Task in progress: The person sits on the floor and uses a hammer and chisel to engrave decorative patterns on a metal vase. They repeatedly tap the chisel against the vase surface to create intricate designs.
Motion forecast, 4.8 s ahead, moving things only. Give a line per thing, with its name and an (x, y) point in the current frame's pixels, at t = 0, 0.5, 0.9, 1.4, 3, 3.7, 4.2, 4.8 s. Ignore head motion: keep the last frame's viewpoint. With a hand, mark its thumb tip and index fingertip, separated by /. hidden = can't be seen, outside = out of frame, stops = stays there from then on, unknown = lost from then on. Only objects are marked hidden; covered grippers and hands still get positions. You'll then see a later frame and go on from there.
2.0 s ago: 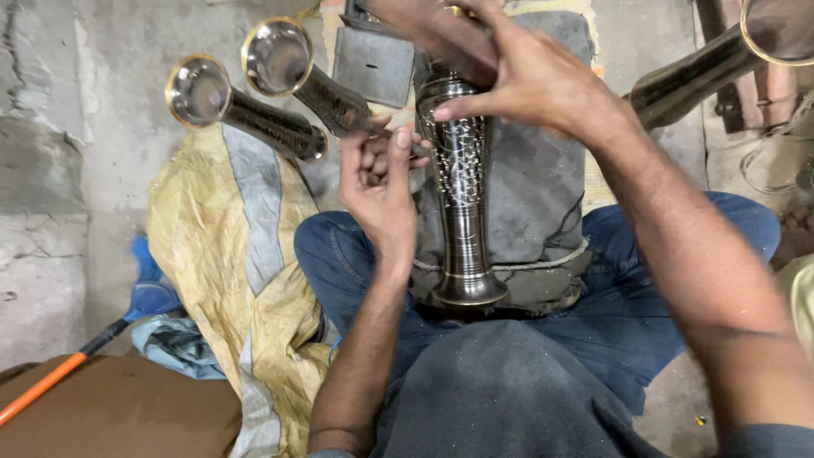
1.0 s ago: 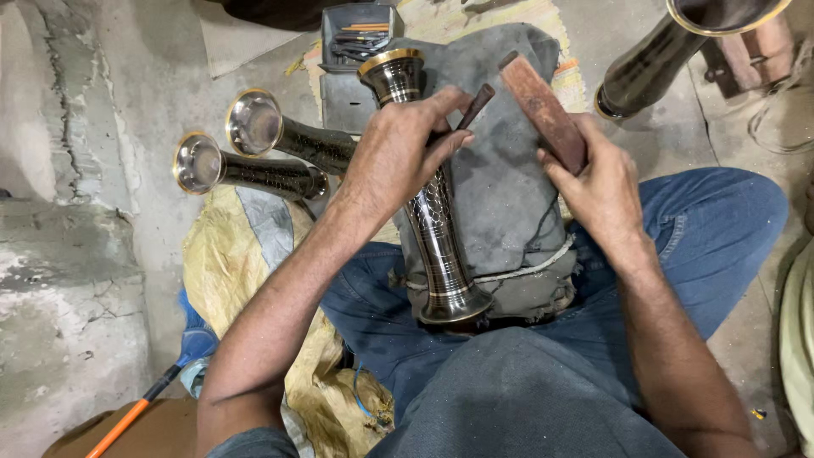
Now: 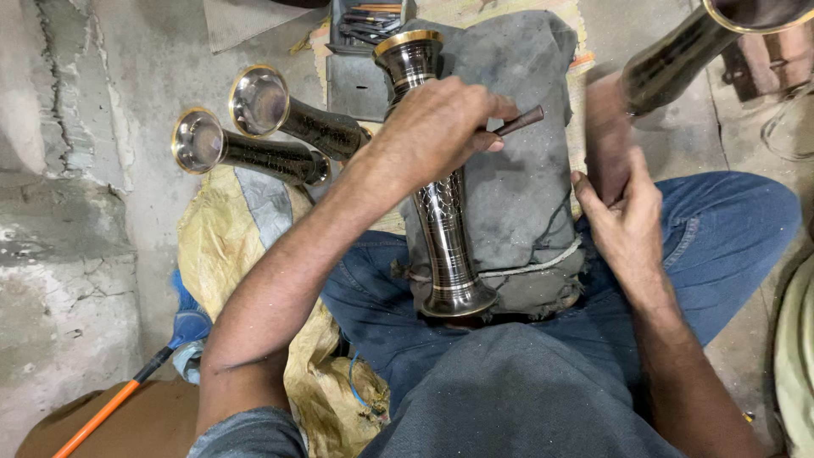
wooden block mallet: (608, 137) (596, 134) (618, 135) (556, 81) (443, 83) (591, 73) (569, 96) hidden
small metal chisel: (511, 125) (501, 121) (511, 136) (474, 100) (417, 129) (483, 107) (488, 117) (416, 123)
left hand: (496, 149)/(513, 114) (486, 148)/(500, 110) (494, 159)/(516, 126) (470, 129)/(467, 97) (439, 143)/(417, 138) (475, 140)/(480, 96) (482, 148)/(491, 109) (436, 136)/(419, 117)
right hand: (580, 179)/(612, 175) (568, 168)/(601, 150) (583, 169)/(614, 148) (588, 113)/(606, 92) (532, 51)/(514, 19) (585, 112)/(614, 78) (604, 106)/(611, 100) unknown

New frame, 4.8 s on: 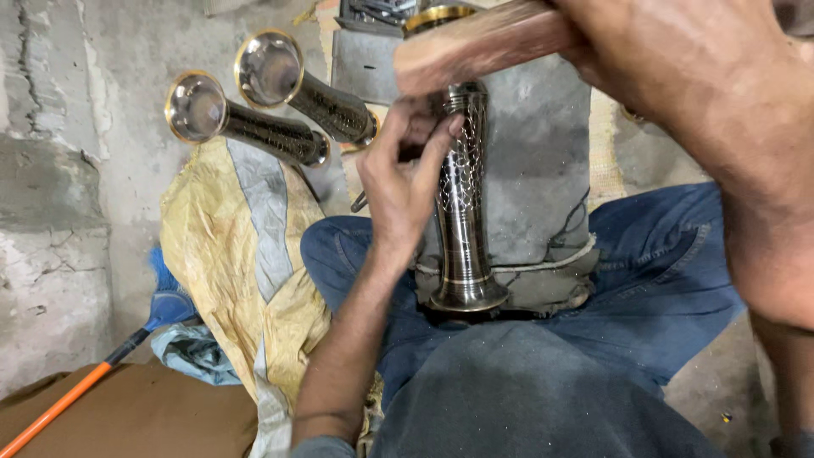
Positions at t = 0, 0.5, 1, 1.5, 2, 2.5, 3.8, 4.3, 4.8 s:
wooden block mallet: hidden hidden (478, 43) (579, 43) (624, 39) (640, 62) (504, 2) stops
small metal chisel: (432, 108) (419, 114) (433, 107) (470, 89) (490, 78) (511, 99) (424, 91) (419, 101) (452, 70)
left hand: (452, 123)/(436, 102) (443, 125)/(421, 123) (454, 120)/(432, 112) (478, 121)/(468, 69) (487, 115)/(479, 71) (499, 132)/(511, 85) (445, 119)/(422, 87) (443, 111)/(421, 102) (466, 99)/(449, 66)

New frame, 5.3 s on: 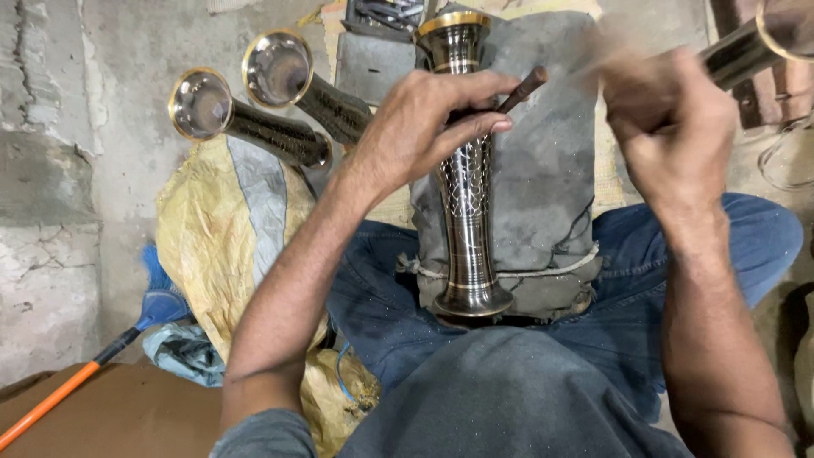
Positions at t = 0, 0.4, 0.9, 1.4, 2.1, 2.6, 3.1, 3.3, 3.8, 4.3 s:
wooden block mallet: (632, 79) (647, 80) (678, 97) (567, 59) hidden hidden hidden (541, 10) (654, 35) (620, 71)
small metal chisel: (518, 94) (512, 99) (520, 126) (489, 92) (428, 94) (414, 101) (451, 75) (464, 66) (506, 87) (509, 99)
left hand: (503, 131)/(515, 90) (498, 133)/(511, 85) (501, 150)/(523, 115) (483, 124)/(485, 78) (447, 110)/(433, 86) (436, 105)/(415, 100) (463, 98)/(446, 67) (476, 94)/(461, 57) (496, 124)/(502, 73) (493, 129)/(511, 84)
right hand: (640, 104)/(637, 93) (623, 109)/(664, 103) (631, 105)/(636, 105) (634, 73)/(632, 56) unknown

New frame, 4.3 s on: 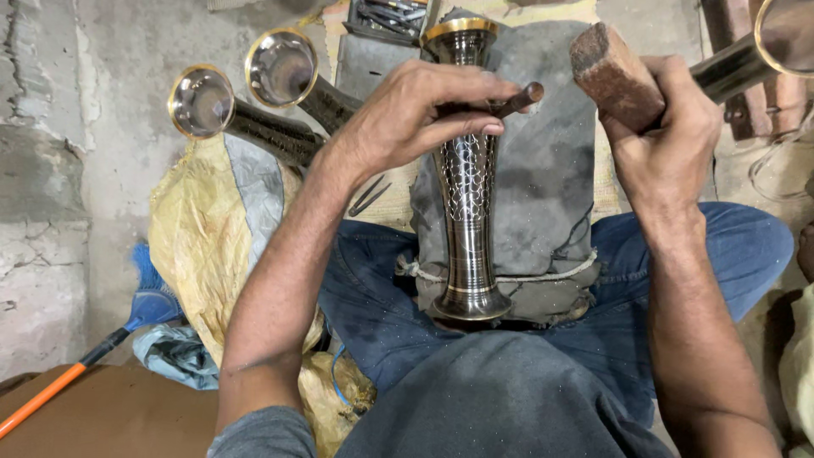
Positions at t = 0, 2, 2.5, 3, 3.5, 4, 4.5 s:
wooden block mallet: (619, 80) hidden hidden (502, 9) (678, 40) (664, 100) (658, 122)
small metal chisel: (511, 104) (413, 96) (421, 89) (466, 69) (513, 82) (502, 80) (516, 126)
left hand: (495, 134)/(514, 90) (439, 103)/(415, 95) (441, 103)/(420, 84) (469, 96)/(455, 57) (500, 119)/(510, 71) (492, 115)/(507, 65) (495, 142)/(520, 112)

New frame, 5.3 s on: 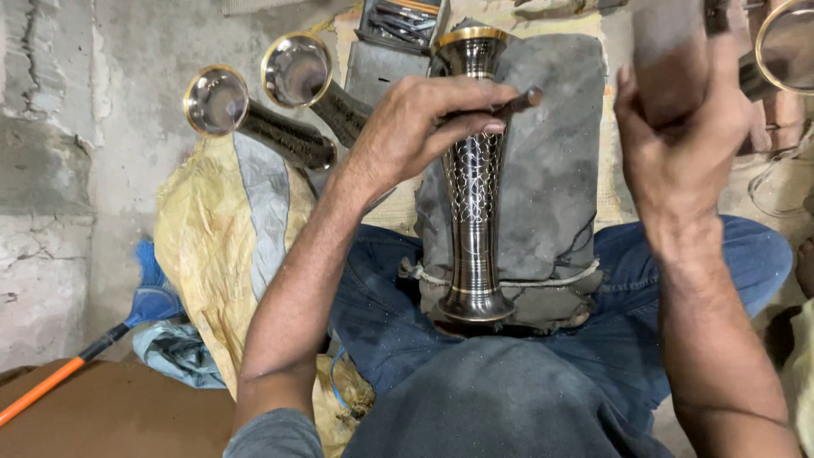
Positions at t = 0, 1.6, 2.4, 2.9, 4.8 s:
wooden block mallet: (670, 61) (560, 6) (668, 83) (603, 162) hidden
small metal chisel: (511, 107) (463, 62) (528, 92) (531, 136) (440, 92)
left hand: (496, 132)/(508, 95) (478, 90)/(460, 56) (512, 124)/(529, 76) (510, 150)/(541, 122) (466, 104)/(443, 107)
right hand: (643, 102)/(642, 81) (599, 12)/(623, 18) (619, 111)/(657, 80) (607, 131)/(626, 135) unknown

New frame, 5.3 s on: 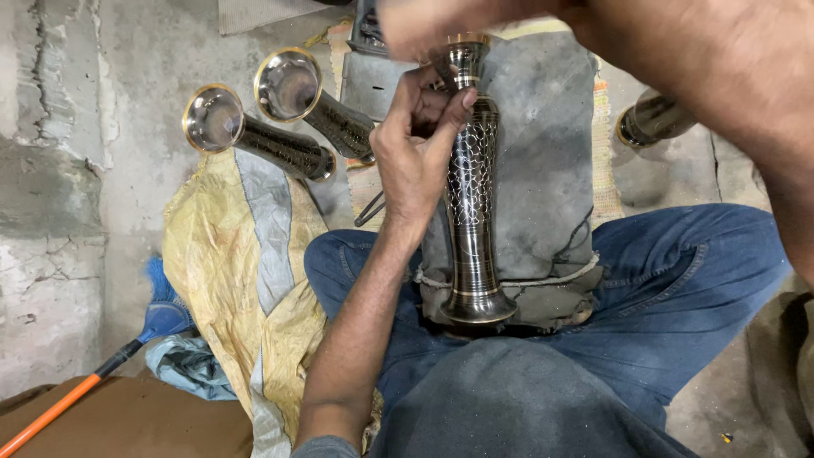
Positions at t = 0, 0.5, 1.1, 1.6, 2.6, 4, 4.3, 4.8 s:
wooden block mallet: hidden (554, 6) (638, 74) (590, 83) (621, 44) (594, 189) (633, 179) (598, 172)
small metal chisel: (448, 76) (480, 64) (534, 92) (478, 90) (506, 81) (537, 154) (537, 155) (538, 146)
left hand: (464, 101)/(443, 77) (487, 100)/(473, 65) (518, 124)/(536, 86) (489, 110)/(476, 71) (501, 111)/(501, 77) (513, 166)/(543, 142) (513, 169)/(542, 143) (512, 162)/(536, 132)

